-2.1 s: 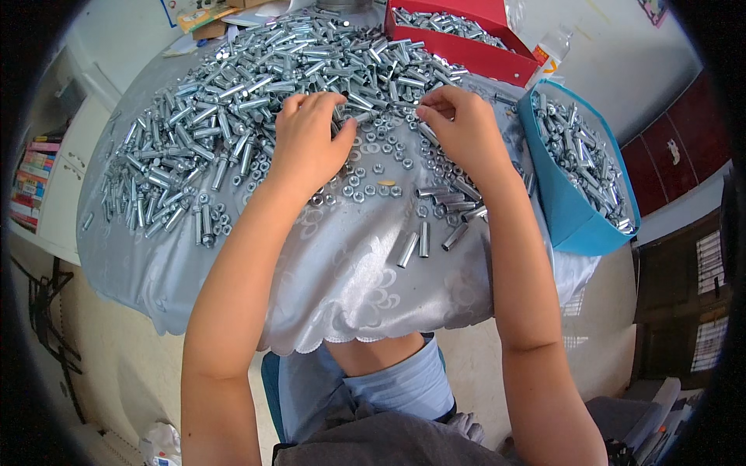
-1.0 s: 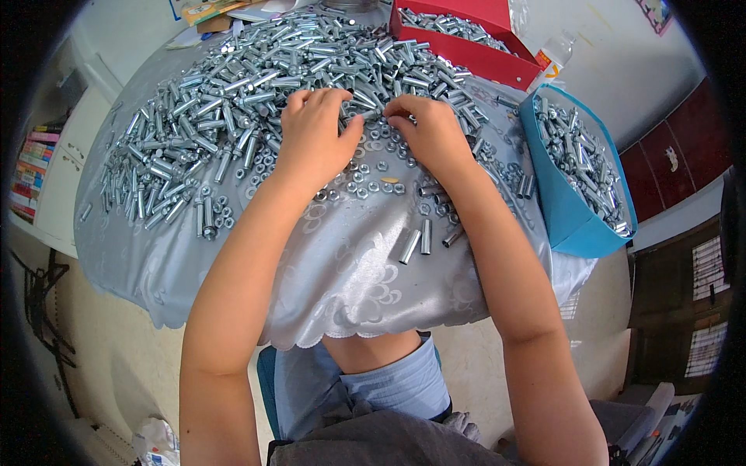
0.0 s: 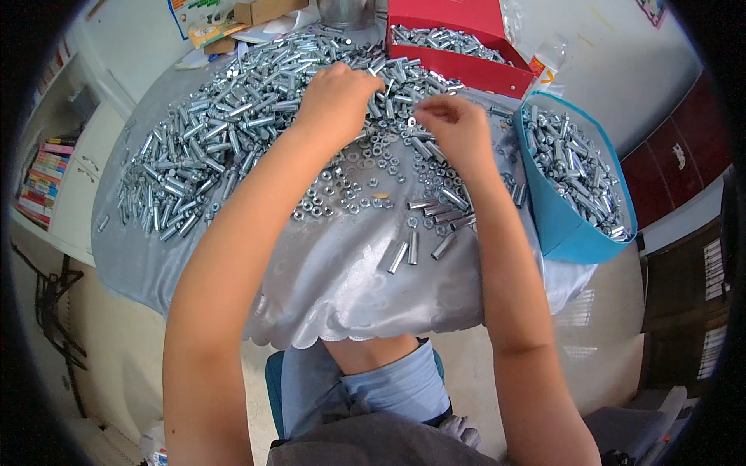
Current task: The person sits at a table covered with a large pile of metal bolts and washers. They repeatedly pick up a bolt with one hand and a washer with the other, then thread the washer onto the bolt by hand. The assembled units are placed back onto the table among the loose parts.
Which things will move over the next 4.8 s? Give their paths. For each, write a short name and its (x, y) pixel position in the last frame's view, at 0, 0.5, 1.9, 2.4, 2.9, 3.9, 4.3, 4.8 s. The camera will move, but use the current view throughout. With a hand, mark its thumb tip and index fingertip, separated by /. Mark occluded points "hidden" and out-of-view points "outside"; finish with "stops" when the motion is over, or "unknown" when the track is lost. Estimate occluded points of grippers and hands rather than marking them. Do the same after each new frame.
silver sleeved bolt: hidden (392, 115) (334, 112) (338, 123) (357, 136) (363, 134) (358, 134) (315, 121)
flat metal washer: hidden hidden (366, 154) (365, 158) (370, 137) (371, 128) (367, 128) (321, 114)
left hand: (364, 95)/(378, 88) (382, 118)/(391, 108) (340, 108)/(338, 111) (342, 114)/(338, 119) (345, 121)/(354, 126) (367, 117)/(360, 137) (364, 118)/(358, 136) (317, 104)/(325, 119)
right hand: (418, 116)/(419, 109) (410, 143)/(408, 133) (380, 142)/(381, 140) (381, 167)/(375, 158) (377, 139)/(378, 132) (376, 133)/(379, 127) (376, 132)/(379, 123) (420, 110)/(423, 104)

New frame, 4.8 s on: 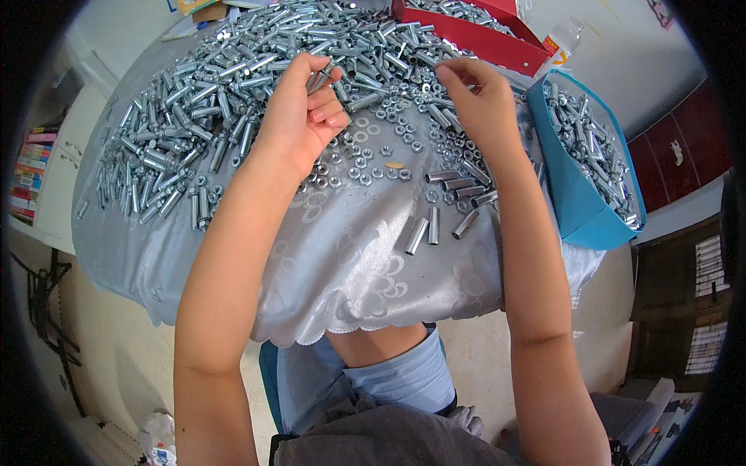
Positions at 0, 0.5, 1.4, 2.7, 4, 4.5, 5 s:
silver sleeved bolt: (322, 78) (349, 85) (365, 97) (378, 100) (367, 95) stops
flat metal washer: (330, 70) (358, 80) (374, 94) hidden hidden (383, 91) hidden
silver hex nut: hidden hidden hidden hidden (397, 124) (390, 88) (382, 94)
left hand: (325, 59)/(333, 76) (356, 66)/(361, 86) (375, 83)/(378, 101) (392, 80)/(391, 109) (371, 78)/(372, 95) (376, 80)/(357, 101) (368, 65)/(371, 94)
right hand: (440, 74)/(441, 69) (415, 105)/(407, 94) (425, 115)/(427, 105) (405, 93)/(400, 93) (403, 127)/(411, 116) (396, 98)/(391, 80) (388, 105)/(391, 95)

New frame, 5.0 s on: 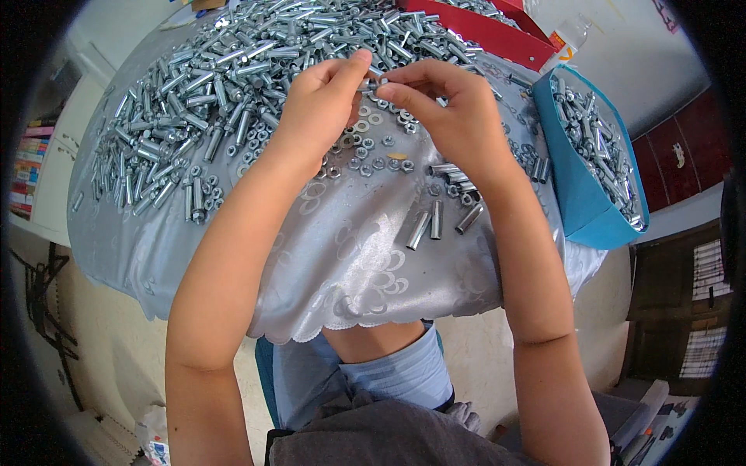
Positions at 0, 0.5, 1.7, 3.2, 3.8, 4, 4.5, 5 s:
silver sleeved bolt: (367, 85) (365, 86) (372, 94) (378, 155) hidden hidden hidden hidden
silver hex nut: (382, 82) (380, 85) (387, 97) (370, 143) hidden hidden hidden hidden
left hand: (368, 52)/(371, 81) (360, 55)/(364, 80) (374, 59)/(376, 83) (395, 179)/(386, 172) (327, 78)/(325, 70) (335, 104)/(333, 91) (371, 115)/(365, 113) (334, 74)/(330, 69)
right hand: (389, 93)/(391, 83) (387, 96)/(390, 82) (383, 111)/(393, 93) (470, 29)/(445, 66) (462, 36)/(448, 66) (477, 35)/(463, 61) (441, 110)/(456, 91) (436, 114)/(439, 98)

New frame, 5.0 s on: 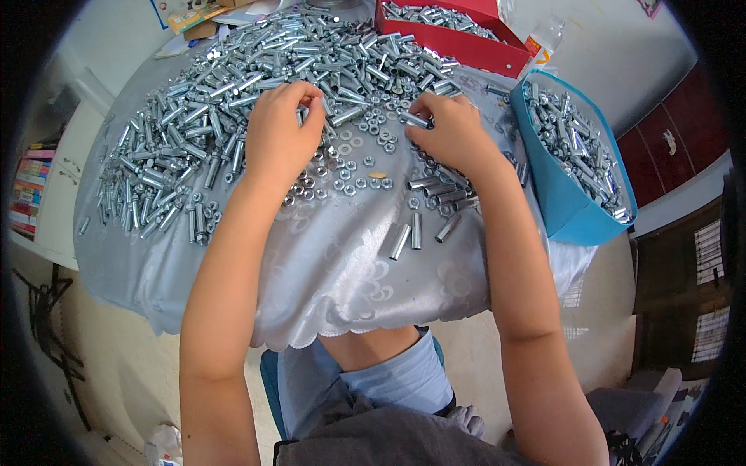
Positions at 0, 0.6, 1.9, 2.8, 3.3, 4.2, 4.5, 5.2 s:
silver metal sleeve: (415, 120) (386, 113) (385, 110) (364, 134) (322, 111) hidden hidden hidden
silver threaded bolt: hidden hidden (316, 96) (351, 112) (342, 104) hidden hidden hidden
left hand: (317, 102)/(314, 97) (350, 120)/(348, 102) (347, 85)/(343, 81) (372, 103)/(370, 114) (376, 97)/(367, 101) (316, 73)/(323, 87) stops
right hand: (415, 131)/(418, 115) (385, 129)/(392, 120) (382, 118)/(391, 102) (360, 138)/(364, 100) (378, 105)/(375, 92) (393, 142)/(390, 131) (392, 133)/(397, 129) (409, 102)/(418, 100)

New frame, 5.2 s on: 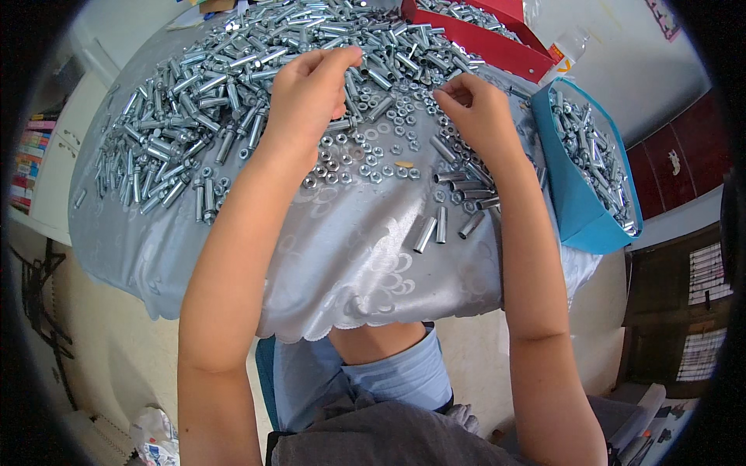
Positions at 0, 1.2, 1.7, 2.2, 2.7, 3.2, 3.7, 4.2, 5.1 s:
silver threaded bolt: hidden (317, 63) (316, 64) (319, 59) (324, 59) (324, 63) (393, 89) (394, 91) hidden
flat metal washer: hidden hidden hidden hidden hidden hidden hidden (398, 134) (379, 143)
left hand: (356, 50)/(359, 68) (340, 44)/(341, 63) (340, 45)/(342, 61) (343, 40)/(344, 58) (349, 38)/(350, 59) (348, 42)/(346, 59) (392, 78)/(394, 94) (387, 85)/(389, 103) (387, 77)/(389, 94)
right hand: (438, 95)/(447, 94) (408, 91)/(411, 75) (400, 121)/(413, 90) (407, 106)/(417, 78) (431, 120)/(430, 108) (426, 119)/(423, 106) (421, 107)/(420, 98) (440, 98)/(432, 97) (392, 147)/(388, 140)

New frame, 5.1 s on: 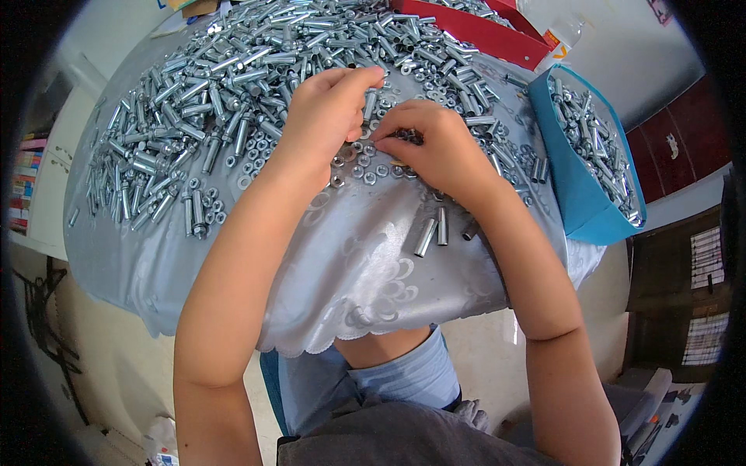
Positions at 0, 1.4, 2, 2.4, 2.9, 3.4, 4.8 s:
silver metal sleeve: hidden hidden (380, 104) (388, 105) (360, 92) (372, 100) (377, 103)
silver threaded bolt: hidden (394, 100) (390, 102) (393, 103) (370, 88) (382, 97) (385, 102)
flat metal washer: (372, 141) (404, 98) (404, 98) (405, 98) (376, 87) (385, 97) (394, 102)
silver hex nut: (398, 149) (398, 149) (398, 149) (398, 149) (398, 149) (396, 147) (403, 101)
left hand: (377, 70)/(380, 89) (391, 87)/(372, 107) (391, 85)/(371, 106) (403, 83)/(387, 105) (376, 70)/(383, 90) (387, 80)/(390, 101) (382, 78)/(382, 99)
right hand: (387, 145)/(382, 138) (420, 92)/(408, 87) (416, 99)/(407, 99) (409, 102)/(410, 91) (402, 141)/(400, 123) (404, 154)/(406, 139) (407, 107)/(407, 97)

